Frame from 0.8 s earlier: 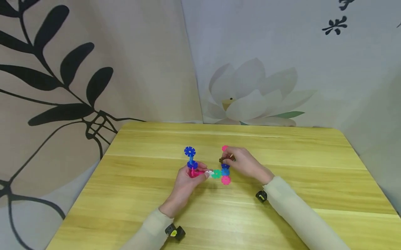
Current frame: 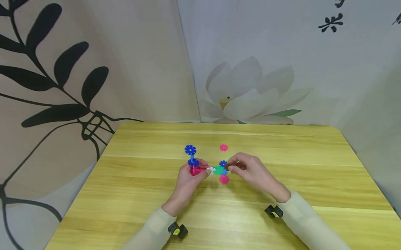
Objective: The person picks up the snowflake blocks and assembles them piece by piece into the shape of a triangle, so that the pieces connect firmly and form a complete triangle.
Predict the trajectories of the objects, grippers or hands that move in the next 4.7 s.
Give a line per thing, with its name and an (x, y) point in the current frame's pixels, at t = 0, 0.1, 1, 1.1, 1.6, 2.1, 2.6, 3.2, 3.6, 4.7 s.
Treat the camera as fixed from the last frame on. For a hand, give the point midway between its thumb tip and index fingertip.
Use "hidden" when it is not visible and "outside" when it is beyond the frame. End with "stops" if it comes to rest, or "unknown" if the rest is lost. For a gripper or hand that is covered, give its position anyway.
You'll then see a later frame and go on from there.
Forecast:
multicolored snowflake block assembly: (195, 170) (196, 170) (201, 171) (201, 171) (195, 168) (188, 166) (186, 167) (192, 166) (194, 167) (198, 169)
brown snowflake block: (227, 167) (227, 168) (227, 172) (227, 172) (225, 167) (217, 164) (216, 164) (223, 165) (226, 166) (231, 169)
pink snowflake block: (224, 179) (224, 179) (224, 179) (224, 179) (224, 179) (224, 179) (223, 179) (233, 175) (238, 173) (242, 167)
left hand: (205, 168) (206, 168) (210, 170) (210, 170) (205, 166) (197, 164) (196, 164) (202, 164) (204, 165) (209, 167)
right hand: (224, 167) (224, 169) (225, 173) (224, 173) (227, 168) (222, 173) (219, 181) (228, 178) (232, 176) (239, 170)

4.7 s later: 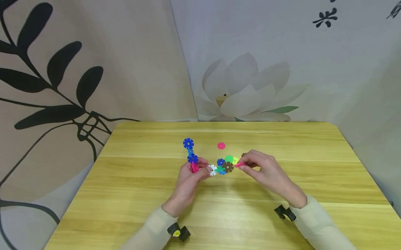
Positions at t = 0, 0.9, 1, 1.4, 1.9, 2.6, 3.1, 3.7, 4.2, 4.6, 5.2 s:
multicolored snowflake block assembly: (195, 167) (197, 168) (197, 168) (197, 169) (196, 168) (188, 169) (187, 171) (186, 172) (188, 172) stops
brown snowflake block: (228, 167) (230, 169) (229, 169) (229, 170) (226, 167) (218, 168) (216, 170) (216, 171) (217, 172) (218, 171) (220, 169)
pink snowflake block: (239, 165) (238, 167) (237, 168) (236, 170) (233, 166) (226, 167) (224, 169) (223, 170) (226, 171) (225, 171) (228, 168)
pink snowflake block: (221, 146) (221, 146) (221, 146) (221, 146) (221, 146) (221, 146) (221, 146) (220, 146) (221, 146) (222, 145) (231, 143)
left hand: (205, 166) (207, 167) (207, 167) (207, 169) (205, 167) (197, 167) (196, 169) (196, 171) (197, 171) stops
right hand: (236, 168) (235, 170) (235, 170) (233, 172) (235, 168) (227, 158) (220, 149) (217, 145) (216, 145) (217, 147) (227, 143)

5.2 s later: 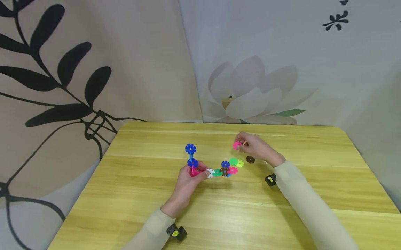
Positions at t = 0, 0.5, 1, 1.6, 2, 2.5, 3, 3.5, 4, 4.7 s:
pink snowflake block: (236, 145) (242, 152) (244, 159) (245, 166) (243, 168) stops
right hand: (232, 145) (237, 152) (240, 159) (241, 166) (239, 169) stops

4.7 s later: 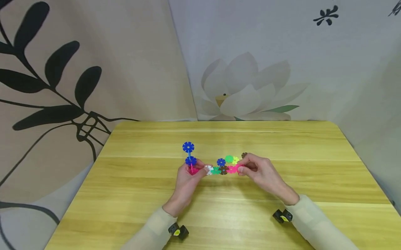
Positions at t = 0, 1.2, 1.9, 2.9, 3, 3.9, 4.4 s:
multicolored snowflake block assembly: (194, 169) (196, 169) (197, 170) (197, 171) (197, 170) (204, 174) (203, 174)
brown snowflake block: (224, 170) (226, 165) (227, 167) (227, 169) (228, 168) (232, 168) (233, 171)
pink snowflake block: (232, 169) (235, 165) (235, 166) (235, 169) (235, 167) (240, 167) (242, 168)
pink snowflake block: (239, 168) (244, 164) (242, 164) (241, 168) (241, 166) (249, 163) (249, 168)
left hand: (203, 168) (204, 165) (206, 168) (206, 169) (206, 167) (206, 160) (197, 154)
right hand: (234, 169) (240, 164) (239, 164) (237, 167) (237, 164) (236, 158) (231, 169)

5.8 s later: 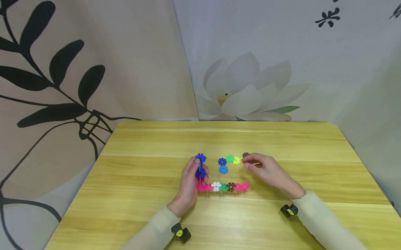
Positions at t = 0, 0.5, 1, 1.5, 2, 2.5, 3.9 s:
brown snowflake block: (231, 187) (231, 187) (232, 187) (234, 186) (236, 187) (236, 187) (239, 190)
brown snowflake block: (246, 156) (246, 156) (246, 155) (247, 158) (244, 160) (239, 164) (222, 161)
left hand: (198, 159) (200, 160) (203, 159) (204, 158) (207, 159) (208, 158) (210, 155)
right hand: (240, 163) (245, 152) (243, 155) (244, 158) (242, 160) (237, 165) (220, 163)

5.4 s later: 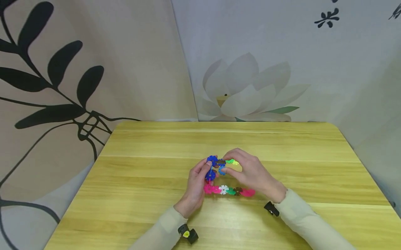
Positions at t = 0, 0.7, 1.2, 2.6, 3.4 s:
dark blue snowflake block: (222, 162) (222, 162) (222, 162) (227, 161) (231, 162)
right hand: (219, 165) (223, 161) (218, 160) (224, 162) (228, 163)

